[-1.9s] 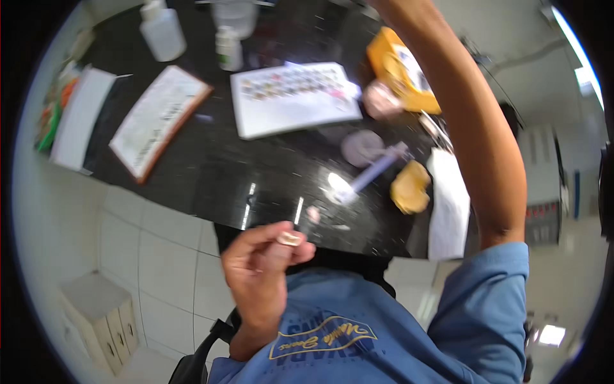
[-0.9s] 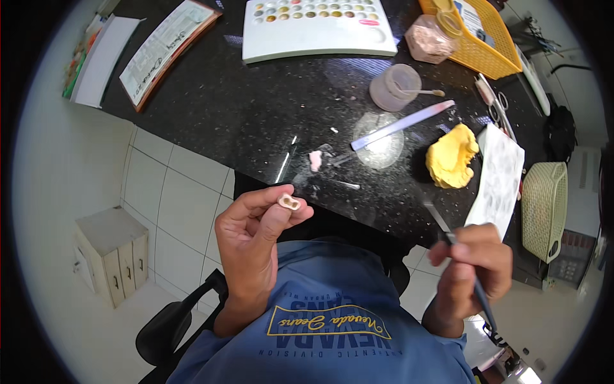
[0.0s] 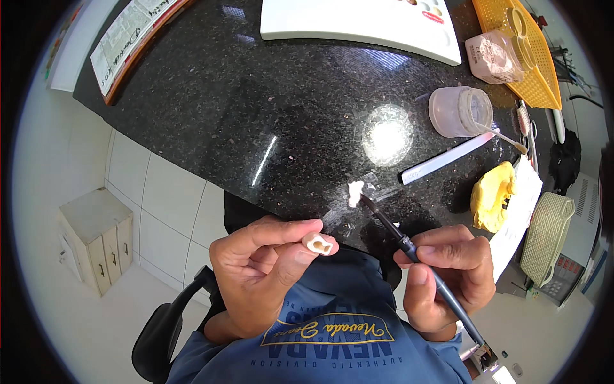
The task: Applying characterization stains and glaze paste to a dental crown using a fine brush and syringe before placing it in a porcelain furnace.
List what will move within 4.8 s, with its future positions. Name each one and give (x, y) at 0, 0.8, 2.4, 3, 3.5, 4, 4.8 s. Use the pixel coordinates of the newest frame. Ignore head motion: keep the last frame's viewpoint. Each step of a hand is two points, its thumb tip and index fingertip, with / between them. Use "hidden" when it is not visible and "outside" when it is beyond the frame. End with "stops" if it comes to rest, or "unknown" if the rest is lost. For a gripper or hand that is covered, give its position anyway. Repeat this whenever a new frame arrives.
small white dental crown: (319, 245) (326, 248) (344, 248) (350, 251) stops
fine black brush: (423, 270) (429, 273) (417, 298) stops
left hand: (311, 250)/(310, 221) (318, 252)/(317, 224) (332, 247)/(337, 230) (337, 253)/(344, 232) stops
right hand: (406, 262)/(430, 250) (407, 266)/(431, 256) (402, 310)/(429, 297) (405, 309)/(431, 298) stops

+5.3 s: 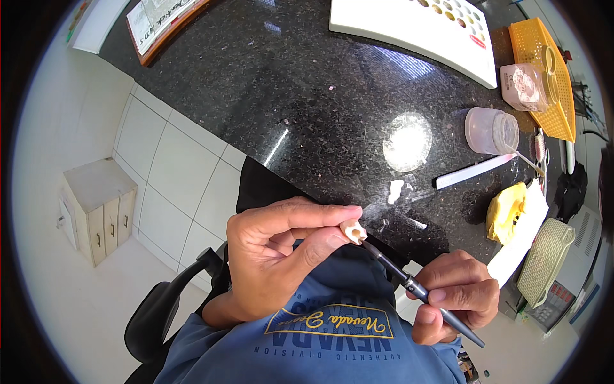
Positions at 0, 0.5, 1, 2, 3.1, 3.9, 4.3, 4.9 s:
fine black brush: (423, 293) (423, 293) (456, 279) (444, 267) (424, 294) (416, 294) stops
left hand: (340, 236)/(350, 209) (340, 237)/(351, 211) (338, 238)/(346, 212) (339, 243)/(332, 213) (338, 239)/(343, 211) (334, 230)/(339, 206) stops
right hand: (404, 305)/(432, 294) (404, 306)/(432, 294) (442, 295)/(460, 281) (421, 252)/(450, 246) (399, 305)/(429, 292) (393, 305)/(425, 291) stops

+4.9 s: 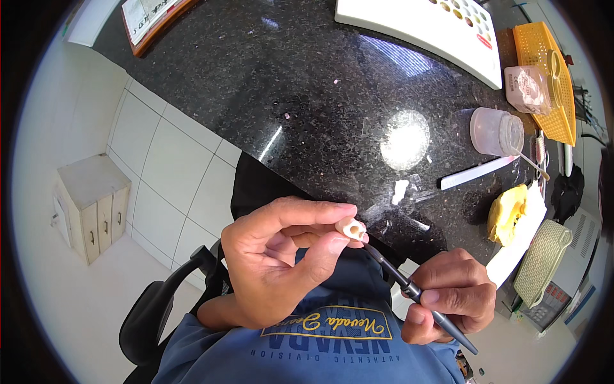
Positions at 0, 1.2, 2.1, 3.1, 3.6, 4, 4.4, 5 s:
small white dental crown: (352, 228) (388, 243) (376, 247) (441, 250) (451, 252) stops
fine black brush: (418, 297) hidden hidden (504, 308) (466, 303) stops
left hand: (337, 229)/(341, 207) (378, 250)/(383, 231) (369, 247)/(373, 234) (433, 253)/(434, 240) (445, 258)/(445, 244) (445, 257)/(445, 243) unknown

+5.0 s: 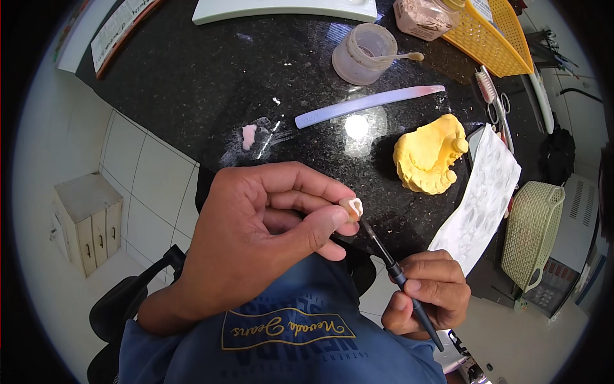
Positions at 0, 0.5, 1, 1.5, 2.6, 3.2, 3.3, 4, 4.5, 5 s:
small white dental crown: (352, 208) (353, 210) (346, 214) (410, 255) (427, 257) (431, 258) (431, 260) (442, 248) (451, 247) (447, 252)
fine black brush: (402, 281) (402, 282) (502, 306) (451, 282) (477, 289) (487, 293) (501, 296) (496, 291) (496, 293) (495, 299)
white paper tissue: (482, 198) (482, 198) (482, 198) (472, 202) (489, 210) (502, 218) (510, 227) stops
left hand: (340, 213)/(347, 198) (337, 216)/(346, 197) (330, 211)/(343, 197) (401, 251)/(409, 232) (419, 267)/(426, 244) (420, 262)/(428, 242) (421, 261)/(429, 241) (432, 253)/(438, 226) (446, 255)/(454, 235) (448, 260)/(460, 233)
right hand: (390, 289)/(413, 283) (391, 292)/(413, 284) (462, 339)/(484, 316) (406, 272)/(430, 253) (414, 280)/(440, 259) (442, 282)/(458, 260) (470, 283)/(478, 258) (426, 271)/(505, 232) (449, 264)/(521, 241) (455, 271)/(524, 251)

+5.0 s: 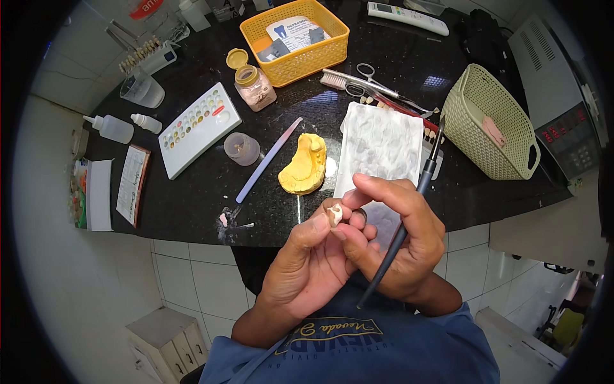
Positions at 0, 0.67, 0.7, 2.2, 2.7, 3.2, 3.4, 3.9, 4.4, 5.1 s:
small white dental crown: (335, 214) (323, 232) (323, 232) (343, 249) (350, 244) (364, 234) (368, 228) (387, 215) (538, 201) (595, 154)
fine black brush: (408, 219) (420, 184) (408, 184) (360, 167) stops
left hand: (315, 219)/(358, 194) (317, 237)/(313, 218) (318, 236)/(311, 217) (343, 252)/(329, 231) (346, 250)/(334, 230) (361, 244)/(355, 222) (362, 239)/(355, 217) (376, 228)/(373, 208) (406, 262)/(404, 242) (485, 258)/(497, 250)
right hand: (341, 222)/(360, 174) (400, 185)/(407, 159) (397, 183)/(399, 159) (389, 236)/(353, 233) (393, 240)/(375, 215) (366, 251)/(395, 185) (372, 245)/(404, 183) (389, 227)/(429, 173) (529, 212)/(570, 186) unknown

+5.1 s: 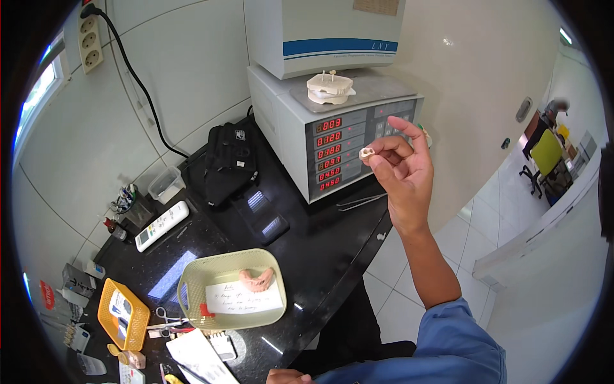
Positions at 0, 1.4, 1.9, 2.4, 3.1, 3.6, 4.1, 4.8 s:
small white dental crown: (366, 154) (415, 126) (414, 98) (409, 90) (412, 89) (412, 87) (411, 88) (407, 95)
left hand: (313, 378)/(305, 376) (316, 73)/(315, 62) (326, 74)/(323, 69) (328, 77)/(322, 73) (322, 83)/(328, 76) (315, 83)/(328, 75) (316, 84)/(325, 77) (312, 86)/(322, 75)
right hand: (374, 158)/(390, 121) (419, 129)/(431, 104) (418, 99)/(426, 74) (412, 91)/(418, 67) (415, 90)/(420, 66) (415, 88)/(419, 66) (415, 89)/(419, 67) (412, 98)/(413, 72)

